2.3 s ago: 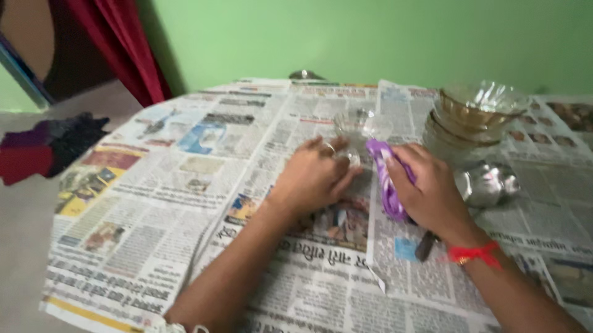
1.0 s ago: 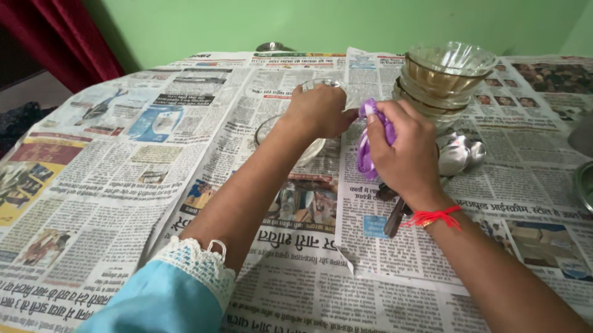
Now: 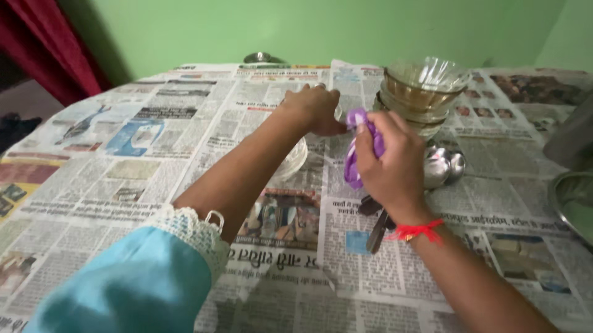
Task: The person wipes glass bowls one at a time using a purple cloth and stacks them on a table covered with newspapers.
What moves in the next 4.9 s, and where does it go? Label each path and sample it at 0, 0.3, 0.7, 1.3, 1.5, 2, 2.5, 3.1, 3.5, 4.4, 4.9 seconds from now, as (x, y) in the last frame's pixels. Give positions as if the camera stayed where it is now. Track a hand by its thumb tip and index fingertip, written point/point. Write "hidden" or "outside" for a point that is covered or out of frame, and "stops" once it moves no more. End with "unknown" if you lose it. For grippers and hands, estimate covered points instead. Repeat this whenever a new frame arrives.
purple patterned cloth: (360, 146) (362, 150) (387, 153) (532, 139) (515, 150) (491, 140) (537, 147) (436, 143) (466, 155) (493, 173) (456, 216)
clear glass bowl: (428, 77) (428, 77) (428, 77) (428, 77) (428, 77) (433, 86) (572, 53) (431, 160) (434, 162) (434, 174) (434, 174)
left hand: (349, 134)/(332, 104) (342, 80)/(339, 31) (368, 81)/(362, 34) (456, 175)/(474, 108) (454, 142)/(450, 93) (455, 80)/(447, 80) (525, 3)/(538, 30) (434, 126)/(438, 138) (430, 120)/(429, 155) (426, 108)/(426, 165) (482, 130)/(455, 163)
right hand: (362, 126)/(362, 122) (362, 128)/(366, 128) (398, 130)/(395, 142) (583, 116)/(568, 122) (546, 124)/(539, 133) (526, 113)/(511, 120) (588, 135)/(561, 138) (482, 143)/(470, 115) (486, 134)/(477, 121) (497, 134)/(484, 155) (496, 139)/(477, 166)

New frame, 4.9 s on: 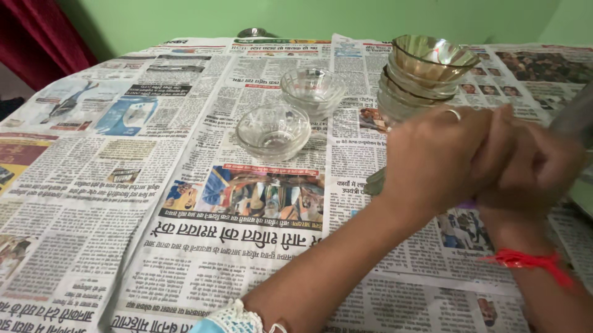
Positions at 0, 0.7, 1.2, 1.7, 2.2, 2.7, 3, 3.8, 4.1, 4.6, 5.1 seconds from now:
purple patterned cloth: (471, 202) (498, 166) (501, 161) (489, 199) (505, 160) (487, 170) (494, 158) (477, 146) (505, 140) (471, 144) (463, 139)
clear glass bowl: (472, 154) (472, 156) (462, 161) (460, 158) (459, 156) (465, 153) (465, 156) (455, 145) (464, 136) (446, 147) (445, 142)
left hand: (513, 112)/(477, 148) (486, 105)/(466, 150) (464, 88)/(439, 153) (505, 122)/(476, 150) (430, 98)/(425, 135) (499, 118)/(467, 152) (478, 105)/(462, 154) (443, 110)/(471, 135) (425, 108)/(443, 145) (440, 105)/(492, 129) (443, 104)/(479, 122)
right hand: (516, 123)/(493, 151) (526, 121)/(510, 145) (506, 139)/(513, 139) (493, 139)/(505, 151) (514, 136)/(513, 134) (497, 142)/(499, 145) (527, 127)/(500, 138) (503, 120)/(486, 100) (542, 120)/(514, 102) (478, 139)/(472, 116) (480, 148)/(469, 126)

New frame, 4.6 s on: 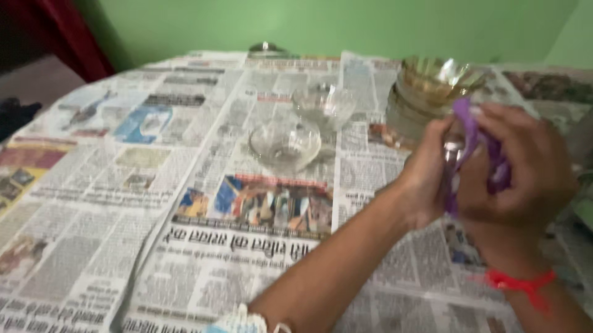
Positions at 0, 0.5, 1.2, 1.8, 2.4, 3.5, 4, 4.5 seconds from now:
purple patterned cloth: (477, 153) (469, 148) (483, 143) (470, 142) (493, 139) (512, 133) (460, 129) (495, 138)
clear glass bowl: (453, 155) (453, 151) (468, 147) (455, 142) (464, 139) (473, 136) (469, 139) (464, 142)
left hand: (448, 116)/(498, 140) (451, 114)/(485, 133) (456, 116)/(486, 134) (449, 105)/(480, 128) (435, 101)/(477, 110) (437, 103)/(481, 108) (456, 105)/(496, 125) (438, 101)/(485, 118)
right hand: (484, 148)/(478, 127) (487, 158)/(476, 136) (502, 140)/(488, 113) (492, 141)/(478, 114) (502, 140)/(499, 122) (515, 142)/(499, 112) (469, 141)/(478, 117) (527, 135)/(502, 108)

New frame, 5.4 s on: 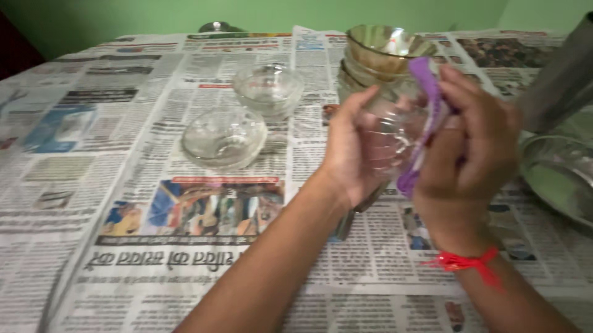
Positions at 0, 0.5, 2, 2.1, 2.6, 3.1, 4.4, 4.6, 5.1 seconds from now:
purple patterned cloth: (426, 125) (396, 105) (420, 107) (399, 113) (437, 122) (385, 121) (443, 131) (444, 131) (448, 140)
clear glass bowl: (397, 131) hidden (390, 124) (384, 132) (408, 136) (373, 136) (415, 145) (413, 144) (419, 123)
left hand: (373, 83)/(413, 104) (381, 90)/(424, 101) (364, 90)/(412, 103) (365, 93)/(416, 103) (383, 93)/(429, 99) (373, 95)/(417, 104) (406, 91)/(446, 114) (410, 101)/(439, 120) (399, 76)/(424, 104)
right hand: (458, 115)/(445, 87) (404, 128)/(403, 95) (434, 120)/(431, 86) (414, 127)/(409, 97) (459, 116)/(446, 86) (408, 136)/(397, 105) (465, 115)/(456, 88) (470, 108)/(451, 89) (494, 112)/(465, 139)

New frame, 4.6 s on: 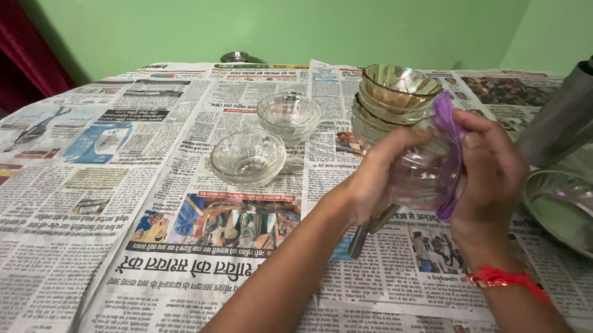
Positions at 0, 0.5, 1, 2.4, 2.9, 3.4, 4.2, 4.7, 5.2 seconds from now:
purple patterned cloth: (449, 155) (453, 164) (450, 159) (451, 142) (437, 181) (455, 168) (459, 157) (422, 185) (463, 158)
clear glass bowl: (423, 166) (427, 148) (421, 168) (411, 175) (402, 189) (415, 184) (415, 179) (424, 180) (419, 174)
left hand: (419, 129)/(446, 146) (409, 108)/(432, 131) (420, 114)/(442, 142) (421, 121)/(423, 164) (427, 145)/(434, 160) (431, 157)/(424, 163) (424, 149)/(424, 170) (450, 185)/(421, 146) (436, 168)/(420, 153)
right hand: (472, 137)/(455, 120) (493, 141)/(469, 163) (455, 171)/(485, 128) (418, 159)/(431, 162) (440, 185)/(413, 183) (406, 180)/(438, 156) (458, 157)/(450, 138) (426, 173)/(408, 175) (420, 171)/(430, 157)

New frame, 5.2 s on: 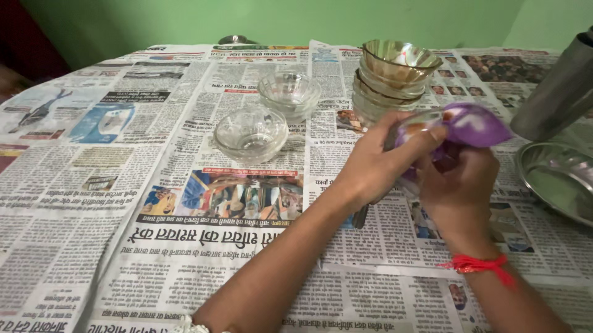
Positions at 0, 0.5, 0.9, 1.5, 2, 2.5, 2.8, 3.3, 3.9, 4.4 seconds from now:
purple patterned cloth: (459, 131) (422, 175) (446, 133) (420, 149) (430, 162) (442, 116) (410, 104) (389, 104) (393, 121) (437, 130)
clear glass bowl: (417, 146) (416, 156) (411, 145) (412, 148) (399, 149) (410, 130) (399, 107) (378, 104) (382, 106) (360, 87)
left hand: (432, 138)/(417, 128) (439, 157)/(423, 120) (429, 129)/(408, 127) (436, 141)/(411, 125) (417, 123)/(420, 135) (433, 119)/(413, 102) (391, 65)/(394, 79) (364, 63)/(376, 76) (398, 97)/(389, 79) (367, 70)/(345, 55)
right hand: (417, 145)/(427, 132) (444, 157)/(414, 149) (419, 145)/(425, 128) (413, 152)/(401, 160) (454, 144)/(416, 133) (401, 133)/(411, 130) (396, 103)/(390, 116) (384, 107)/(379, 89) (382, 113)/(381, 114) (432, 105)/(424, 102)

